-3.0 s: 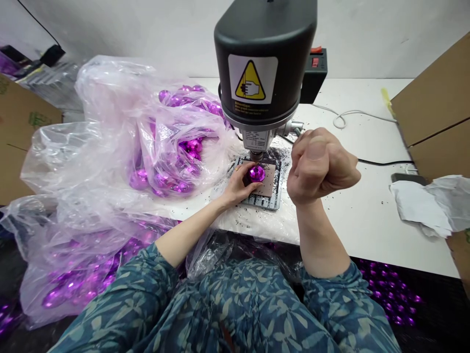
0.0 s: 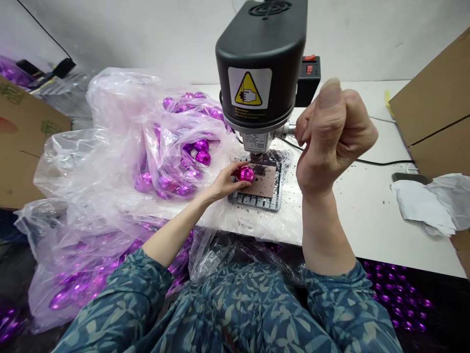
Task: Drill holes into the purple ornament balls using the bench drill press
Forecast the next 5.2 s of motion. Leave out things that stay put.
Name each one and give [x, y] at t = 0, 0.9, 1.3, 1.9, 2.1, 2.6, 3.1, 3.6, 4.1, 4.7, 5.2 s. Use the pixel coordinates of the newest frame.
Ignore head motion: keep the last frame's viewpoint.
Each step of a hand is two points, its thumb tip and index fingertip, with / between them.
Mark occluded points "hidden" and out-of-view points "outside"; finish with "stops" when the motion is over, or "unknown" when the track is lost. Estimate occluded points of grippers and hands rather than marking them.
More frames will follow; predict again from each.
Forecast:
shiny purple ornament ball: [247, 175] [258, 175] [259, 176] [258, 176] [259, 175] [255, 200] hidden hidden hidden hidden hidden
shiny purple ornament ball: [203, 158] [203, 158] [203, 158] [203, 158] [203, 158] [203, 158] [203, 158] [210, 150] [242, 174] [249, 173] [258, 176]
metal drill press feed lever: [299, 129] [299, 131] [295, 136] [293, 141] [292, 140] [292, 133] [288, 130] [291, 127] [299, 129] [301, 130] [303, 131]
left hand: [251, 184]/[249, 166] [262, 184]/[256, 168] [263, 185]/[256, 169] [263, 184]/[254, 169] [263, 184]/[254, 170] [264, 213]/[258, 199] [253, 219]/[258, 214] [215, 153]/[213, 142] [247, 179]/[239, 166] [249, 172]/[246, 165] [257, 178]/[255, 167]
right hand: [327, 89]/[316, 139] [323, 97]/[305, 141] [310, 129]/[309, 171] [296, 161]/[303, 184] [291, 168]/[298, 188] [330, 44]/[321, 126] [329, 62]/[310, 129] [330, 61]/[318, 129] [330, 71]/[319, 131] [331, 77]/[310, 131] [333, 78]/[286, 100]

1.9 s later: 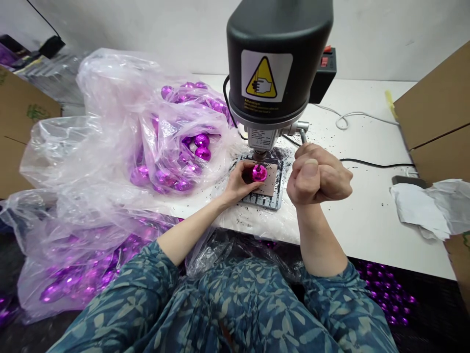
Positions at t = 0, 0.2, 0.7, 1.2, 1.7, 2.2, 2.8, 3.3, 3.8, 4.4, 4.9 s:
shiny purple ornament ball: [259, 174] [260, 173] [256, 199] hidden hidden hidden hidden hidden hidden hidden hidden
shiny purple ornament ball: [203, 153] [203, 153] [203, 153] [203, 153] [212, 145] [246, 172] [251, 171] [259, 174] [262, 175] stops
metal drill press feed lever: [304, 139] [303, 139] [309, 132] [304, 127] [308, 125] [319, 127] [322, 128] [323, 129] [323, 129] [320, 120] [313, 127]
left hand: [264, 182]/[255, 167] [264, 182]/[255, 167] [264, 212]/[259, 197] [253, 217]/[258, 213] [216, 148]/[214, 137] [248, 176]/[240, 162] [251, 169]/[247, 162] [258, 176]/[256, 164] [262, 178]/[257, 166] stops

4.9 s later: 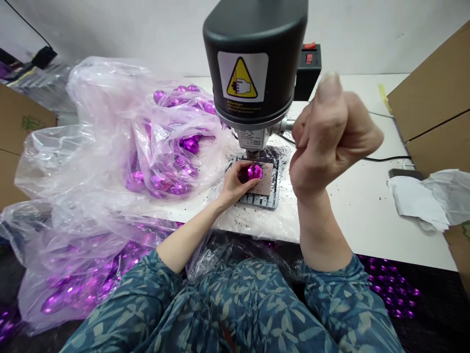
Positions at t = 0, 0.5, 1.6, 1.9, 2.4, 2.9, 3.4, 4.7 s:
shiny purple ornament ball: [255, 173] [255, 171] [267, 251] hidden hidden hidden hidden hidden
shiny purple ornament ball: [191, 143] [191, 143] [191, 143] [191, 143] [203, 146] [242, 167] [253, 172] [253, 173]
metal drill press feed lever: [295, 126] [293, 134] [290, 128] [288, 124] [291, 122] [295, 125] [296, 125] [291, 138]
left hand: [260, 179]/[252, 166] [260, 179]/[252, 167] [268, 263]/[275, 259] [244, 201]/[251, 198] [210, 153]/[207, 142] [242, 171]/[235, 161] [256, 181]/[247, 166] [260, 182]/[249, 169]
right hand: [323, 79]/[303, 147] [297, 154]/[304, 181] [328, 67]/[297, 124] [332, 56]/[309, 129] [335, 53]/[314, 131] [333, 70]/[299, 119] [334, 73]/[293, 134] [285, 172]/[296, 191]

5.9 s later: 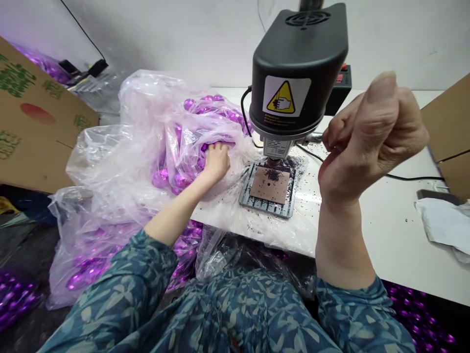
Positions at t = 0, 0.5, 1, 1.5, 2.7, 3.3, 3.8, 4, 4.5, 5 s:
shiny purple ornament ball: hidden [222, 145] [252, 172] [267, 176] [271, 181] [271, 181] [273, 214] [284, 270] hidden hidden
shiny purple ornament ball: hidden hidden [217, 150] [217, 150] [217, 150] [217, 150] [217, 150] [217, 150] [213, 146] [250, 176]
metal drill press feed lever: [322, 138] [324, 137] [326, 140] [331, 140] [321, 148] [318, 151] [326, 138] [324, 138] stops
left hand: [227, 159]/[228, 151] [225, 147]/[227, 144] [253, 169]/[252, 161] [271, 184]/[265, 169] [277, 189]/[268, 174] [277, 189]/[267, 174] [277, 229]/[276, 215] [278, 278]/[290, 281] [221, 154]/[227, 147] [249, 172]/[242, 165]
right hand: [385, 82]/[345, 140] [389, 82]/[344, 141] [391, 85]/[350, 144] [385, 98]/[347, 142] [331, 164]/[329, 190] [320, 174]/[321, 198] [407, 44]/[358, 103] [411, 45]/[357, 96] [404, 34]/[351, 105] [416, 46]/[345, 93]

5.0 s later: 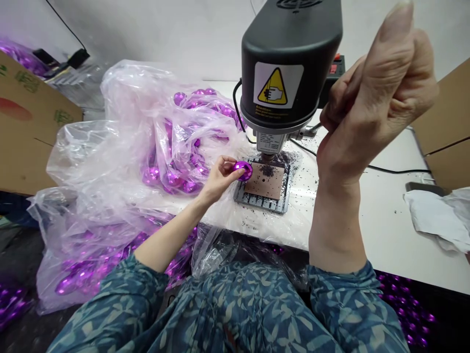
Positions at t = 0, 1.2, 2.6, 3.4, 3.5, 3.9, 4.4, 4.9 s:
shiny purple ornament ball: [243, 172] [272, 175] [267, 182] [272, 257] hidden hidden hidden hidden
shiny purple ornament ball: hidden hidden hidden hidden hidden hidden [228, 156] [256, 173]
metal drill press feed lever: [316, 127] [320, 135] [313, 147] [317, 135] [318, 135] [319, 129] [322, 131] [325, 133]
left hand: [243, 168]/[236, 161] [271, 184]/[263, 169] [272, 184]/[263, 169] [270, 267]/[277, 260] unknown

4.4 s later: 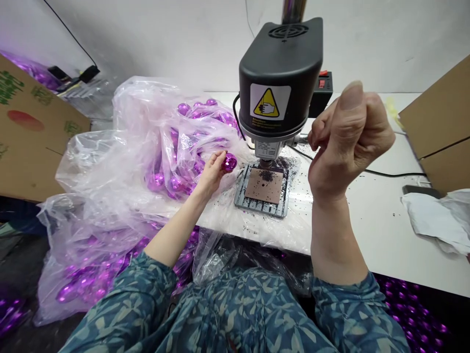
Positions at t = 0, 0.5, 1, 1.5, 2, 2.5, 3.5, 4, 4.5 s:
shiny purple ornament ball: [228, 162] [255, 178] [262, 178] [265, 181] [265, 182] [266, 181] [285, 264] hidden hidden
metal drill press feed lever: [308, 139] [311, 141] [311, 141] [311, 142] [306, 147] [305, 150] [307, 137] [305, 145] [308, 131]
left hand: [228, 152]/[226, 154] [256, 178]/[252, 169] [262, 183]/[258, 171] [267, 190]/[261, 175] [267, 190]/[261, 175] [267, 190]/[262, 176] [282, 273]/[295, 282] unknown
right hand: [355, 89]/[330, 142] [368, 94]/[334, 140] [348, 102]/[330, 141] [344, 109]/[327, 150] [315, 158]/[316, 187] [301, 177]/[306, 196] [374, 68]/[336, 127] [364, 96]/[318, 115] [354, 71]/[331, 132]

